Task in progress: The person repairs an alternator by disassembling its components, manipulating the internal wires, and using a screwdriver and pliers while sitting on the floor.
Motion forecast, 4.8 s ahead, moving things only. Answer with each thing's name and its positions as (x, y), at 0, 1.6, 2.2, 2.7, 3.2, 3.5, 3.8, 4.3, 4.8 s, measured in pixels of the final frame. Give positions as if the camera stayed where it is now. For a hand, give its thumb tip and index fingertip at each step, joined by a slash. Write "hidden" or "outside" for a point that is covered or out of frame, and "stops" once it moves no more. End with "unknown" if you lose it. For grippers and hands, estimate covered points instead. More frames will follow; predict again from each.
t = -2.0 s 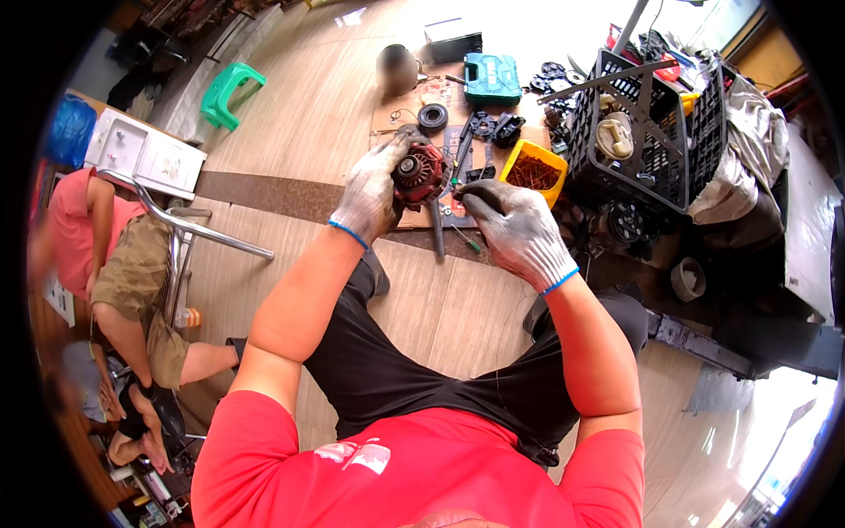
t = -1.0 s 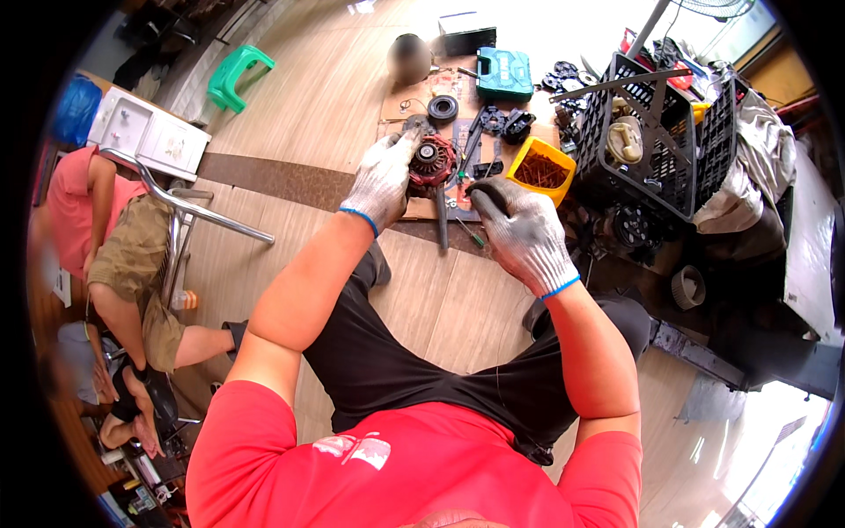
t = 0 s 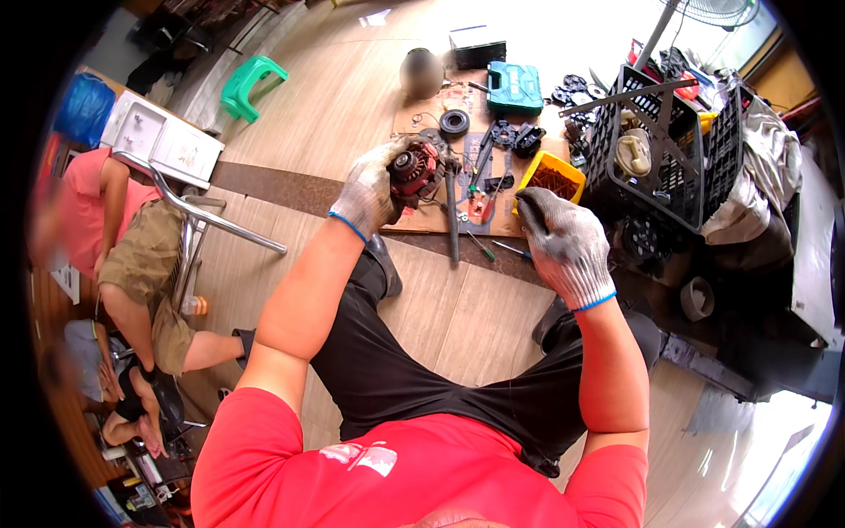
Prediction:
red motor armature with copper windings: (415, 172) (408, 197) (396, 215) (385, 220) (391, 222) (390, 228) (433, 226) (426, 242) (417, 226)
yellow-handled pliers: hidden hidden (500, 224) (519, 213) (531, 215) (511, 181) (474, 186) (465, 220) (485, 198)
left hand: (399, 135)/(422, 143) (425, 166)/(420, 168) (415, 190)/(408, 184) (399, 193)/(394, 195) (403, 198)/(400, 195) (411, 202)/(415, 177) (456, 196)/(472, 168) (458, 213)/(468, 210) (443, 192)/(455, 192)
right hand: (524, 208)/(527, 198) (546, 248)/(549, 240) (593, 197)/(589, 203) (521, 208)/(536, 212) (540, 209)/(546, 214) (541, 172)/(528, 178) (546, 176)/(501, 183) (504, 218)/(473, 215) (485, 213)/(480, 207)

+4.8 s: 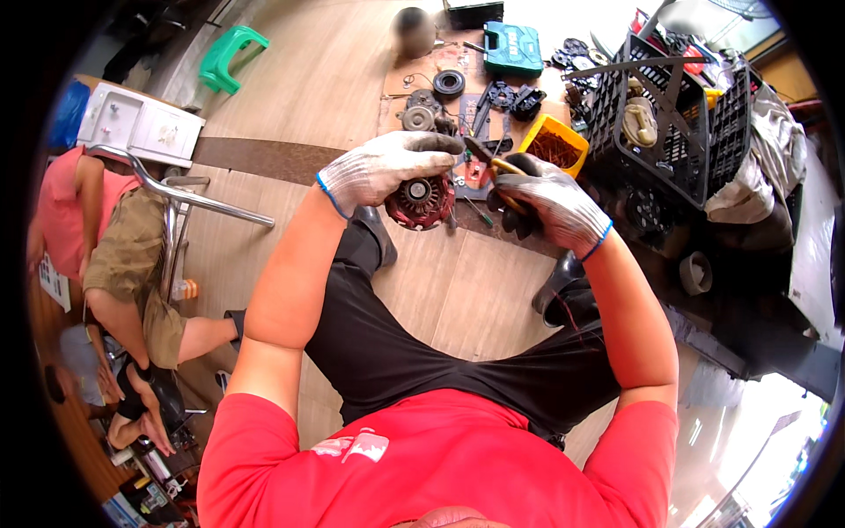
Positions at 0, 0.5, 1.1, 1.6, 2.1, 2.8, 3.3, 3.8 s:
red motor armature with copper windings: (420, 198) (412, 188) (414, 194) (418, 197) (425, 178) (443, 162) (443, 162) (443, 173)
yellow-handled pliers: (496, 168) (486, 197) (478, 197) (474, 199) (474, 189) (476, 174) (474, 172) (468, 178)
left hand: (449, 160)/(461, 160) (433, 161)/(440, 155) (441, 159)/(438, 167) (443, 164)/(435, 166) (437, 147)/(430, 141) (427, 124)/(427, 133) (429, 131)/(422, 129) (436, 137)/(424, 140)
right hand: (496, 184)/(489, 177) (497, 212)/(490, 172) (494, 208)/(484, 166) (496, 202)/(489, 173) (503, 195)/(506, 173) (499, 194)/(510, 162) (502, 181)/(508, 179) (493, 185)/(499, 184)

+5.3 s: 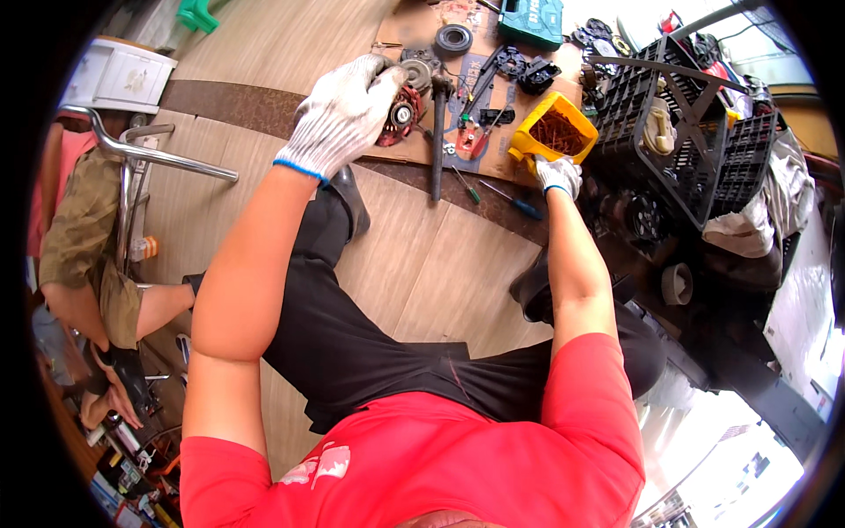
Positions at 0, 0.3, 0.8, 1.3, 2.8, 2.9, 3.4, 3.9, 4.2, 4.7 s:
red motor armature with copper windings: (399, 115) (399, 152) (422, 153) (425, 175) stops
left hand: (395, 78)/(392, 71) (409, 116)/(399, 116) (408, 140)/(404, 145) (393, 87)/(374, 91) (461, 65)/(518, 71) (478, 65)/(527, 71) (467, 55)/(527, 66) (413, 14)/(493, 3) outside (392, 9)/(424, 4)
right hand: (539, 155)/(568, 160) (556, 168)/(583, 169) (542, 280)/(559, 261) (619, 243)/(619, 226) (543, 168)/(533, 160) (549, 165)/(538, 157) (574, 153)/(569, 144) (467, 141)/(458, 148) (450, 149)/(444, 160) (520, 127)/(511, 126)

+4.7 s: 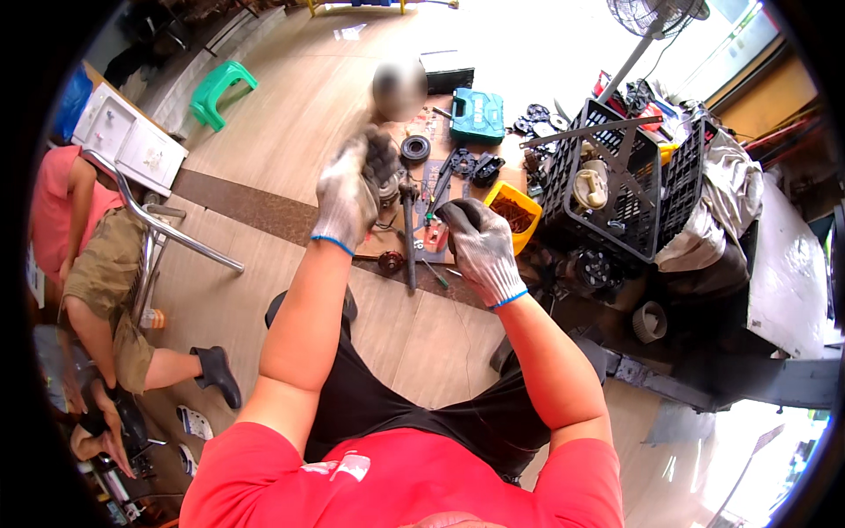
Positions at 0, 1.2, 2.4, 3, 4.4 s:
thin copper wire: hidden hidden (454, 221) hidden (418, 201)
left hand: (356, 140)/(376, 135) (402, 167)/(417, 167) (448, 223)/(446, 231) (445, 195)/(461, 194) (399, 168)/(419, 171)
right hand: (441, 213)/(439, 213) (435, 229)/(422, 230) (463, 217)/(459, 232) (443, 226)/(444, 224) (439, 243)/(439, 240)

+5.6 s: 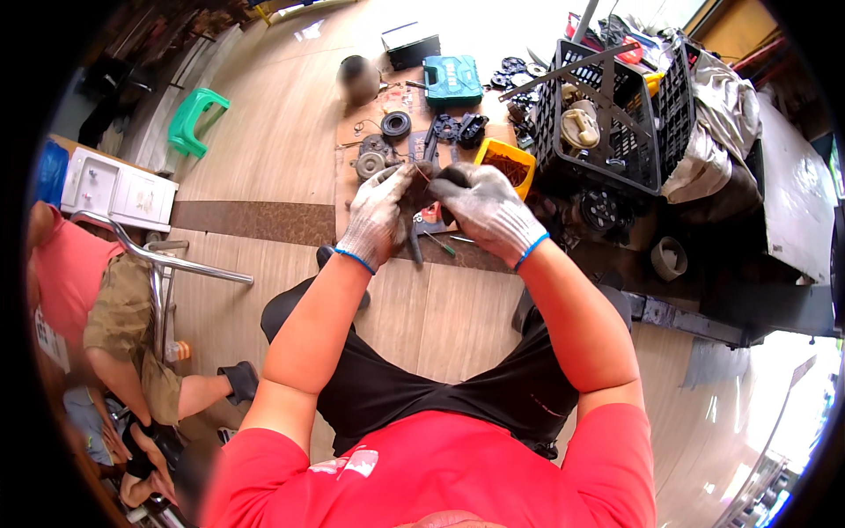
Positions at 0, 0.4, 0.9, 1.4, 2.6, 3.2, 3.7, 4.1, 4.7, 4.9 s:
thin copper wire: (422, 173) (389, 185) (439, 203) (417, 172) (437, 203) (403, 176) (419, 198) (431, 209) (409, 174) (402, 174)
left hand: (406, 165)/(421, 164) (367, 148)/(392, 145) (429, 209)/(430, 218) (401, 166)/(421, 161) (428, 197)/(438, 203) (372, 153)/(398, 140) (396, 173)/(413, 188) (414, 218)/(423, 206) (396, 163)/(410, 146) (375, 151)/(405, 141)
right hand: (431, 187)/(433, 194) (428, 211)/(434, 215) (451, 199)/(453, 196) (421, 203)/(423, 206) (441, 204)/(446, 209) (415, 223)/(414, 229) (440, 226)/(433, 225) (442, 202)/(442, 212) (423, 207)/(425, 218) (418, 215)/(419, 225)

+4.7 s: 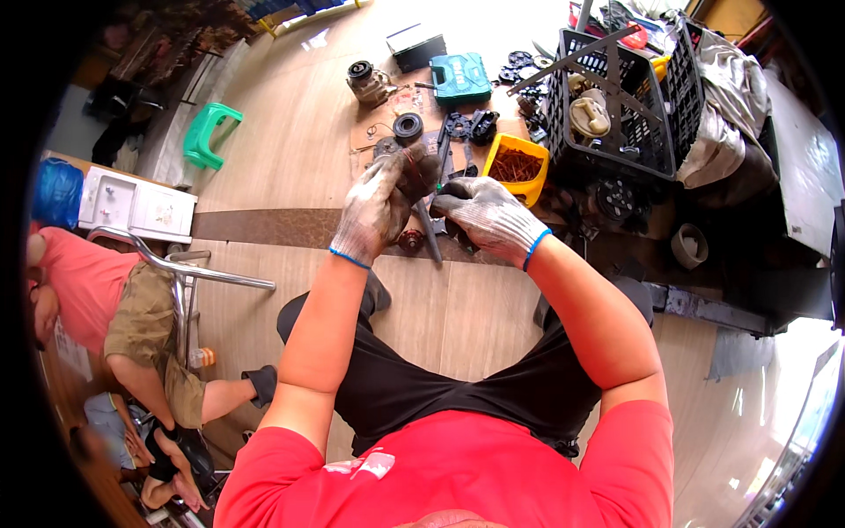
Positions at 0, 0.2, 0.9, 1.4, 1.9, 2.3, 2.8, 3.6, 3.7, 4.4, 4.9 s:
thin copper wire: (416, 172) (410, 173) (435, 208) (415, 167) (407, 171) (421, 199) (431, 176) (410, 187) (416, 201) (417, 172) (405, 187)
left hand: (402, 161)/(416, 144) (381, 151)/(410, 140) (415, 197)/(431, 213) (365, 150)/(419, 144) (378, 153)/(406, 137) (380, 160)/(426, 200) (403, 171)/(425, 165) (374, 148)/(406, 163) (382, 153)/(412, 181) (361, 147)/(426, 150) (348, 148)/(399, 161)
right hand: (432, 203)/(435, 214) (427, 211)/(431, 221) (470, 207)/(453, 209) (435, 202)/(438, 215) (442, 215)/(441, 223) (474, 203)/(463, 204) (439, 192)/(441, 203) (449, 213)/(452, 215) (454, 209)/(459, 212) (441, 203)/(441, 212) (451, 221)/(447, 221)

